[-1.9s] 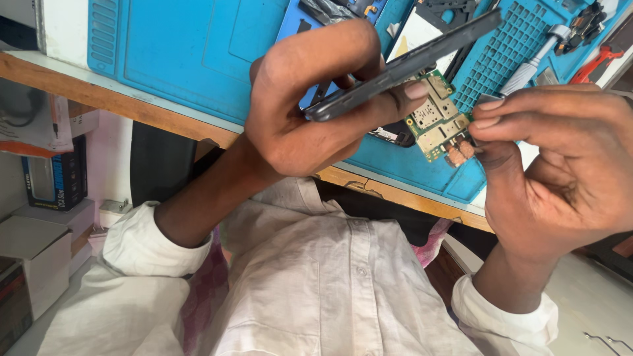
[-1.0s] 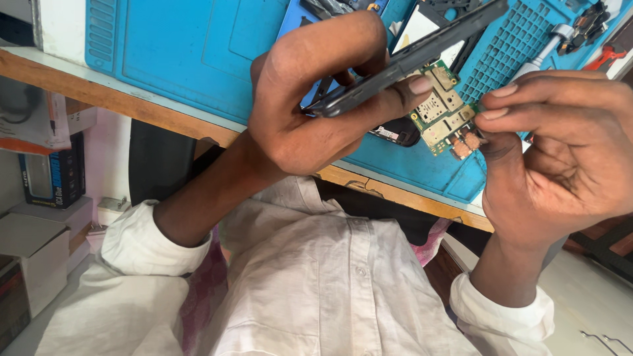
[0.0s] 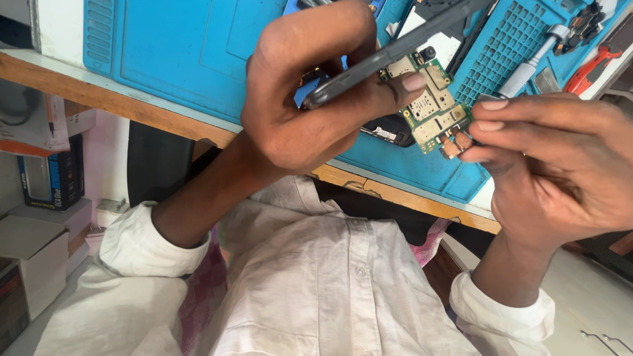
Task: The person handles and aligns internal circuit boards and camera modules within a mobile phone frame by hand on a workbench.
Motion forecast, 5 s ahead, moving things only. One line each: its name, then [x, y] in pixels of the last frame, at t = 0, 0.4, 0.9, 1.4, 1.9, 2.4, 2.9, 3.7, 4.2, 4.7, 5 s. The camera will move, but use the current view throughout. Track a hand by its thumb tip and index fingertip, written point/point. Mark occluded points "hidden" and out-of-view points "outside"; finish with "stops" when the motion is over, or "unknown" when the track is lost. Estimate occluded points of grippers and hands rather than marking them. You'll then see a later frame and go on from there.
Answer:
black phone frame with metal inner plate: [396, 51] [415, 79] [426, 99] [407, 64] [409, 62] [403, 61] [400, 67] [403, 72] [435, 115] [411, 86] [404, 81]
green circuit board with cameras: [430, 105] [435, 126] [438, 145] [432, 118] [438, 114] [430, 109] [430, 114] [431, 117] [449, 140] [438, 129] [437, 136]
left hand: [420, 93]/[387, 82] [414, 106]/[390, 53] [424, 129]/[405, 69] [413, 101]/[397, 73] [418, 90]/[379, 43] [416, 89]/[377, 47] [423, 90]/[386, 58] [423, 94]/[383, 47] [399, 142]/[407, 93] [418, 101]/[409, 92] [418, 102]/[411, 98]
right hand: [475, 125]/[505, 117] [506, 114]/[528, 116] [496, 109]/[522, 99] [494, 141]/[520, 122] [478, 143]/[507, 126] [462, 134]/[484, 119] [457, 134]/[481, 116] [446, 128]/[478, 124] [478, 123]/[491, 136] [445, 136]/[481, 129] [446, 155]/[484, 142]

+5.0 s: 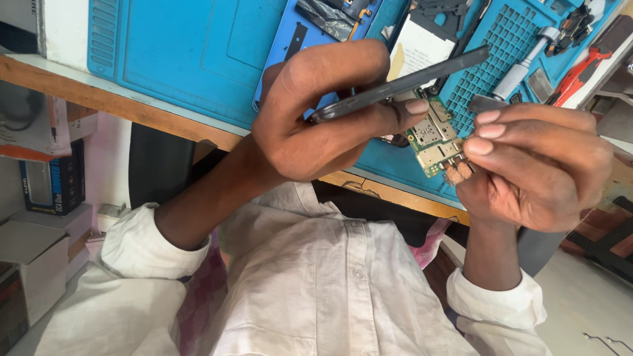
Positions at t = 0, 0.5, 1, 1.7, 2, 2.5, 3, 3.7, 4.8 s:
black phone frame with metal inner plate: [401, 85] [391, 43] [381, 48] [320, 60] [321, 60] [344, 64] stops
green circuit board with cameras: [433, 138] [495, 100] [457, 109] [488, 102] [464, 101] [465, 104] [480, 111] [474, 119] [463, 127]
left hand: [415, 106]/[407, 101] [420, 125]/[422, 72] [421, 134]/[426, 55] [364, 30]/outside [363, 32]/outside [404, 103]/[418, 80] [412, 110]/[432, 99] [438, 126]/[478, 95] [439, 110]/[438, 100]
right hand: [442, 157]/[480, 145] [527, 106]/[531, 91] [494, 111]/[485, 83] [504, 100]/[514, 74] [473, 102]/[490, 76] [475, 105]/[494, 78] [496, 114]/[513, 94] [475, 127]/[512, 104] [474, 135]/[501, 103]

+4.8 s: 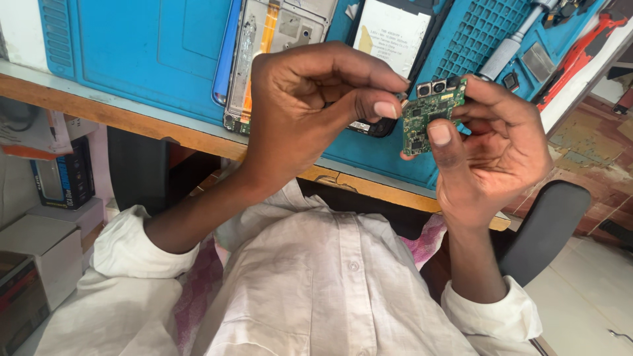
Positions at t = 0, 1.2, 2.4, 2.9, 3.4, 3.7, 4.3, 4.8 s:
green circuit board with cameras: [432, 115] [454, 119] stops
left hand: [391, 98]/[391, 88] [389, 108]/[410, 109] [404, 148]/[417, 118] [402, 146]/[415, 118] [405, 147]/[415, 117] stops
right hand: [442, 122]/[472, 86] [460, 123]/[460, 92] [449, 130]/[454, 97] stops

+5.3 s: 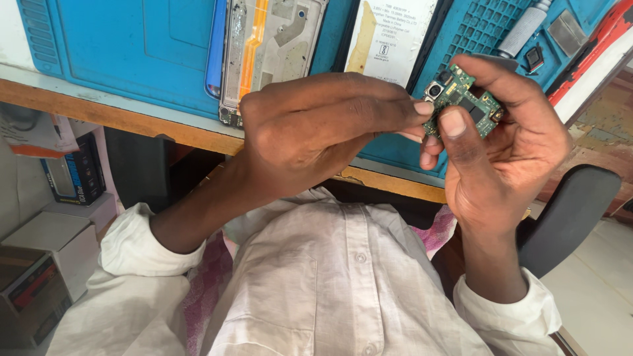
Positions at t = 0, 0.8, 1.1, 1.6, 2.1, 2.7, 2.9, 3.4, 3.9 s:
left hand: [407, 114]/[415, 106] [401, 110]/[413, 100] [400, 107]/[421, 99] [403, 121]/[422, 103] [412, 114]/[434, 88] [405, 114]/[423, 98] [402, 113]/[419, 109] [404, 118]/[413, 117] [410, 111]/[421, 90]
right hand: [450, 111]/[462, 78] [454, 110]/[466, 77] [451, 108]/[466, 77] [451, 108]/[466, 76] [452, 117]/[466, 71] [445, 128]/[460, 75] [440, 128]/[455, 77] [439, 129]/[455, 82] [450, 115]/[464, 68]

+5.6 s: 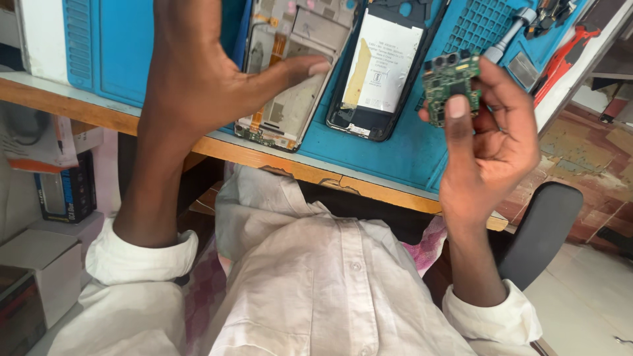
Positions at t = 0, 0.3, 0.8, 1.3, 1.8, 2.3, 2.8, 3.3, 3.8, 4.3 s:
black phone frame with metal inner plate: [295, 64] [320, 64] [398, 136] [398, 148] [408, 140] [399, 151] [401, 145] [417, 131] [423, 124] [421, 121]
green circuit board with cameras: [451, 89] [470, 95] [465, 145] [467, 129] [482, 110] [460, 117] [460, 118] [493, 76] [502, 89] [530, 139]
left hand: [301, 74]/outside [325, 62]/outside [401, 128]/[406, 90] [400, 142]/[393, 113] [394, 138]/[405, 111] [386, 128]/[398, 106] [375, 123]/[392, 106] [397, 146]/[406, 114] [393, 125]/[400, 91] [379, 119]/[389, 102]
right hand: [457, 99]/[476, 71] [478, 108]/[497, 92] [459, 161]/[473, 163] [465, 129]/[499, 126] [486, 123]/[517, 121] [470, 132]/[500, 127] [470, 130]/[499, 123] [493, 95]/[512, 93] [505, 106]/[529, 102] [509, 135]/[545, 128]

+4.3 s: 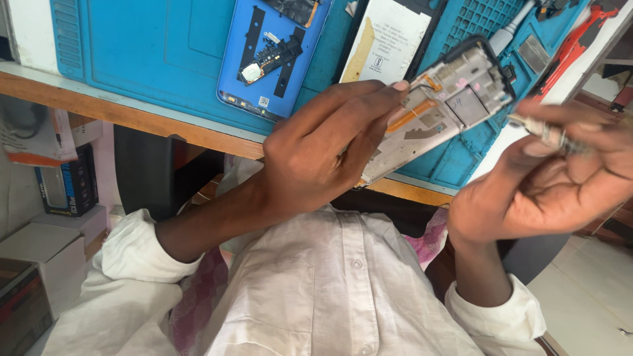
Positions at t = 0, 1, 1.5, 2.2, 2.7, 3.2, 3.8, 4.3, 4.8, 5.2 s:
black phone frame with metal inner plate: [430, 114] [442, 120] [430, 123] [438, 123] [415, 121] [424, 121] [424, 114] [434, 121] stops
green circuit board with cameras: [547, 133] [432, 166] [524, 129] [453, 162] [450, 183] [436, 167] [438, 140] [438, 165] [452, 162] [447, 161]
left hand: [384, 111]/[395, 93] [395, 128]/[407, 107] [385, 117]/[397, 102] [412, 146]/[428, 126] [405, 132]/[424, 119] [403, 146]/[417, 133] [405, 141]/[413, 120] [411, 154]/[422, 131] [403, 137]/[417, 121] [402, 141]/[414, 129]
right hand: [525, 128]/[563, 121] [432, 170]/[475, 150] [508, 144]/[580, 113] [438, 186]/[469, 174] [433, 189]/[464, 179] [434, 179]/[448, 180] [497, 139]/[530, 125] [426, 169]/[449, 150] [438, 166]/[466, 148] [436, 161]/[458, 158]

